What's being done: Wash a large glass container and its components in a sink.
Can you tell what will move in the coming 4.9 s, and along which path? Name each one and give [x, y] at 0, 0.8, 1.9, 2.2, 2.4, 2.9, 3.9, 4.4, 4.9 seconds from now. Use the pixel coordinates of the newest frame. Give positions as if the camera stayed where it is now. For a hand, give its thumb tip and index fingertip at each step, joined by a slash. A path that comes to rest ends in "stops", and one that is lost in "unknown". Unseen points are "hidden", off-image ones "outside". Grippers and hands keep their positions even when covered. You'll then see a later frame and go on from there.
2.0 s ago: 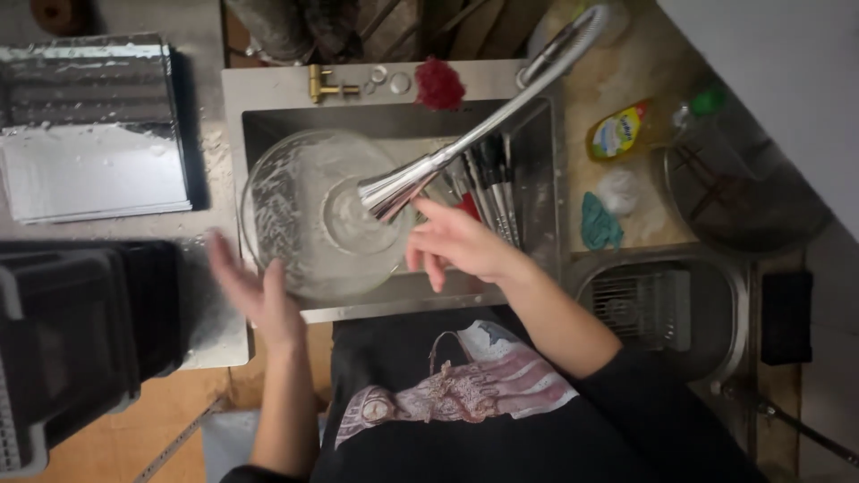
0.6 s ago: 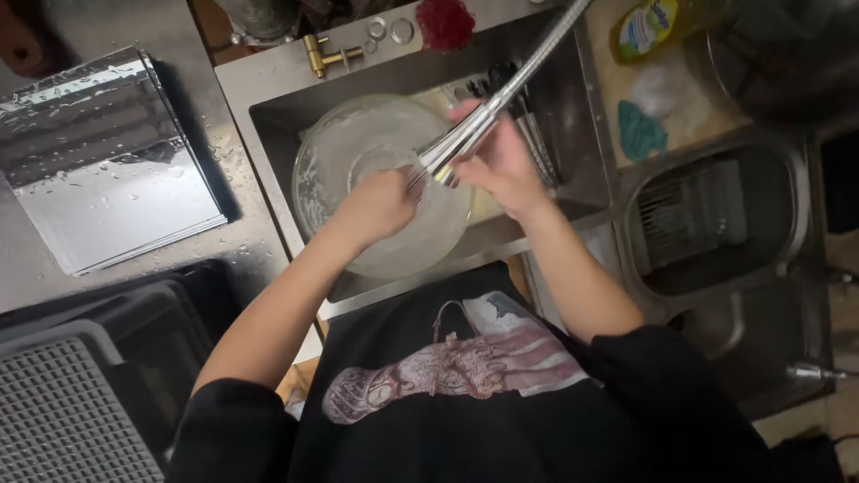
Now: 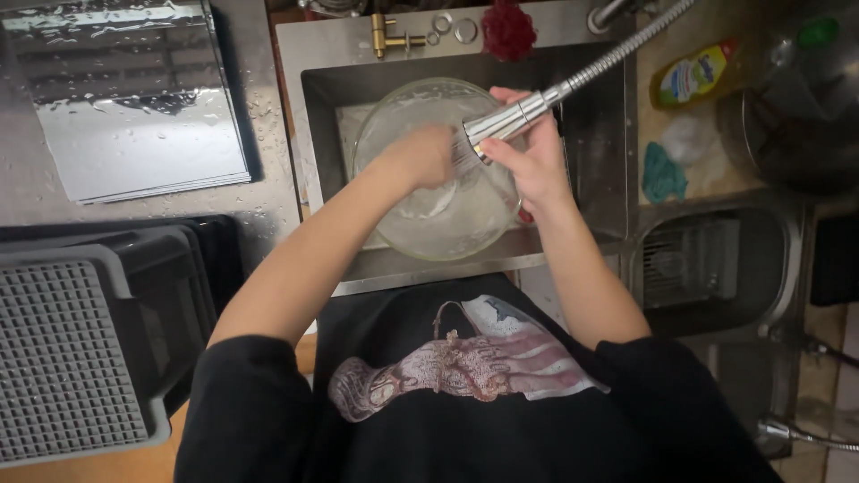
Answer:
chrome faucet spray head with flexible hose: [503, 125] [494, 102] [494, 102] [496, 105] [500, 108] [506, 118] [562, 87] [549, 92] [550, 89]
left hand: [453, 163]/[448, 146] [443, 142]/[458, 70] [416, 90]/[421, 74] [415, 88]/[418, 74] [406, 108]/[405, 80] [373, 160]/[368, 108] [373, 151]/[377, 104] [387, 208]/[353, 139] [405, 223]/[357, 166]
right hand: [485, 149]/[511, 101] [471, 127]/[491, 84] [483, 124]/[504, 76] [487, 126]/[510, 79] [492, 129]/[516, 82] [500, 136]/[526, 89] [595, 28]/[612, 25] [576, 36]/[591, 35] [579, 36]/[592, 38]

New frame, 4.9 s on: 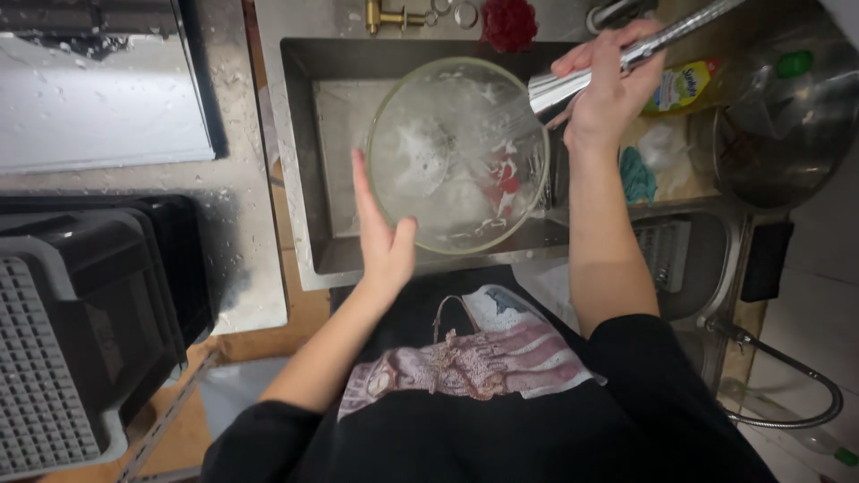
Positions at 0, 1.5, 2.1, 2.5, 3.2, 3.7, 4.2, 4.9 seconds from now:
large cylindrical glass container: [455, 156] [441, 146] [424, 146] [434, 142] [442, 155] [432, 155] [429, 153] [423, 144]
left hand: [406, 220]/[355, 153] [386, 201]/[338, 137] [379, 201]/[322, 151] [365, 145]/[361, 84] [379, 166]/[358, 110] [367, 192]/[340, 117] [387, 216]/[333, 154] [383, 217]/[321, 161]

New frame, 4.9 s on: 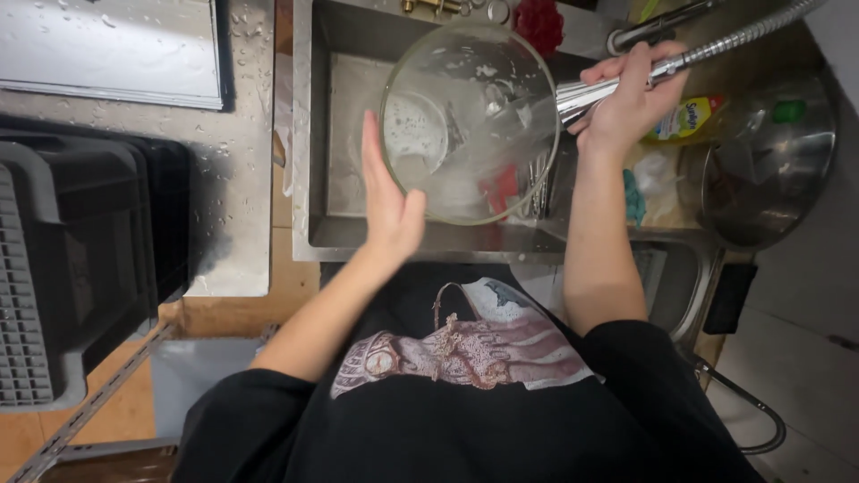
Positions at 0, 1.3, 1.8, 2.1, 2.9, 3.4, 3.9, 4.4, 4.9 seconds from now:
large cylindrical glass container: [466, 123] [463, 131] [467, 132] [462, 126] [460, 117] [455, 115] [451, 103] [461, 124] [451, 120]
chrome faucet spray head with flexible hose: [591, 94] [594, 93] [592, 87] [592, 83] [591, 79] [592, 87] [597, 78] [594, 73] [589, 105]
left hand: [414, 189]/[364, 121] [413, 184]/[368, 119] [393, 156]/[382, 62] [410, 169]/[375, 98] [391, 140]/[380, 50] [404, 174]/[358, 93] [404, 165]/[351, 91] [390, 135]/[387, 51] [405, 176]/[359, 101]
right hand: [642, 46]/[650, 52] [643, 46]/[650, 53] [646, 36]/[650, 44] [646, 33]/[653, 41] [645, 29]/[648, 36] [642, 35]/[648, 42] [651, 23]/[654, 31] [648, 15]/[649, 26] [646, 49]/[646, 55]

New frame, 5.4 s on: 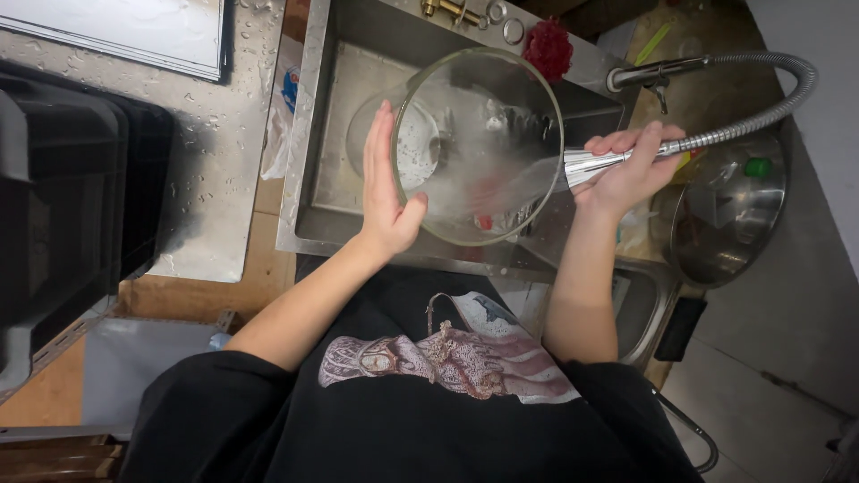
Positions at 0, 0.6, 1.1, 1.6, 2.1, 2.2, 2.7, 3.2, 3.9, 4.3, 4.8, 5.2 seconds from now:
large cylindrical glass container: [471, 146] [475, 148] [479, 156] [475, 152] [473, 145] [472, 144] [470, 154] [473, 165] [489, 159] [464, 158] [484, 161] [487, 158]
chrome faucet spray head with flexible hose: [596, 164] [603, 149] [603, 130] [592, 125] [592, 135] [594, 131] [592, 123] [621, 128] [571, 113] stops
left hand: [418, 195]/[387, 115] [419, 195]/[392, 113] [416, 179]/[416, 91] [431, 207]/[388, 137] [405, 157]/[404, 71] [407, 171]/[389, 98] [396, 150]/[413, 71] [463, 121]/[473, 75] [444, 104]/[464, 69] [442, 144]/[448, 134] [498, 110]/[501, 97] [424, 106]/[441, 66]
right hand: [657, 125]/[663, 124] [668, 111]/[664, 114] [668, 91]/[666, 95] [654, 81]/[652, 88] [656, 93]/[654, 98] [657, 92]/[654, 98] [663, 81]/[660, 86] [707, 88]/[697, 90] [585, 93]/[601, 88] [585, 93]/[601, 87] [586, 91]/[601, 87] [579, 95]/[601, 89]

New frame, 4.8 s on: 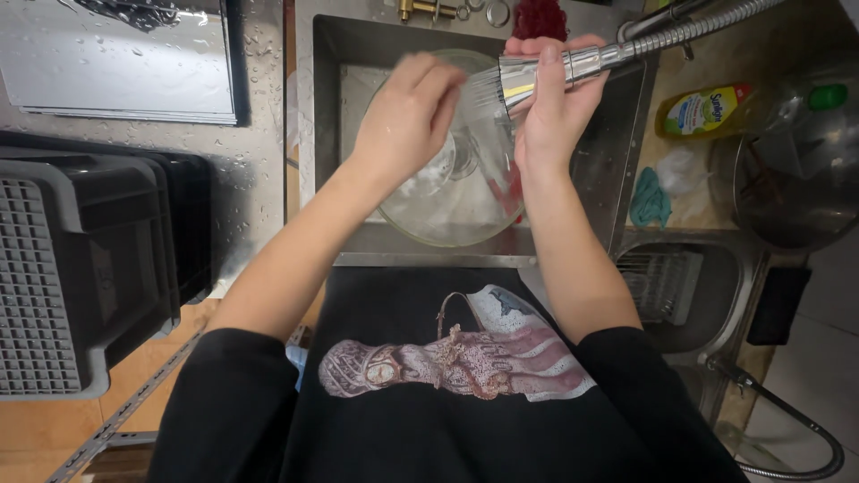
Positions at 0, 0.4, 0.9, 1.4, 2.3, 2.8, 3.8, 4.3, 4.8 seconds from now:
large cylindrical glass container: [452, 148] [456, 143] [456, 108] [447, 100] [446, 90] [453, 102] [464, 108] [464, 114] [459, 99]
chrome faucet spray head with flexible hose: [541, 75] [540, 78] [533, 76] [533, 75] [538, 64] [538, 64] [528, 87] [531, 91] [541, 116]
left hand: [454, 93]/[455, 80] [383, 107]/[389, 64] [403, 69]/[399, 24] [375, 65]/outside [373, 63]/[370, 16] [371, 106]/[390, 14] [383, 116]/[372, 35] [427, 182]/[371, 113] [383, 104]/[384, 13]
right hand: [549, 50]/[570, 41] [546, 56]/[573, 43] [539, 47]/[564, 39] [539, 47]/[564, 37] [547, 29]/[573, 21] [544, 33]/[574, 25] [535, 54]/[567, 44] [536, 64]/[569, 54] [545, 84]/[576, 67]

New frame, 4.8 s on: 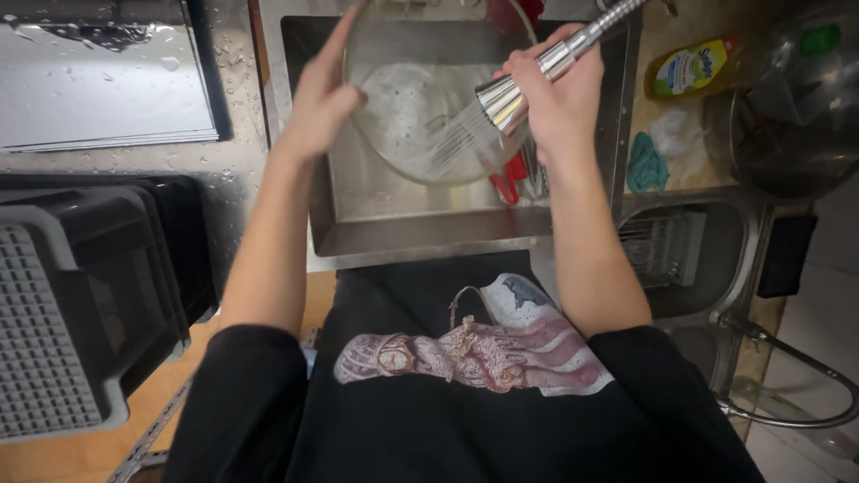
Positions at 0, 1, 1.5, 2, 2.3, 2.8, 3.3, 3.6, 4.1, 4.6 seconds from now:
large cylindrical glass container: [438, 86] [416, 72] [415, 100] [383, 92] [385, 90] [469, 150] [485, 153] [464, 164] [431, 166] [429, 171]
chrome faucet spray head with flexible hose: [515, 91] [563, 101] [539, 97] [531, 84] stops
left hand: [359, 100]/[349, 8] [472, 187]/[433, 168] [492, 167]/[483, 152] [284, 205]/[260, 188] [301, 152]/[292, 132] [342, 111]/[344, 115] [350, 101]/[366, 118] [312, 142]/[328, 155] [313, 177]/[290, 178] [363, 204]/[315, 182]
right hand: [518, 58]/[548, 37] [565, 60]/[597, 39] [531, 87]/[546, 74] [479, 137]/[493, 99] [461, 103]/[482, 23] [561, 158]/[564, 139] [603, 164]/[595, 159] [584, 147]/[572, 141] [523, 136]/[508, 138] [499, 141]/[479, 153]

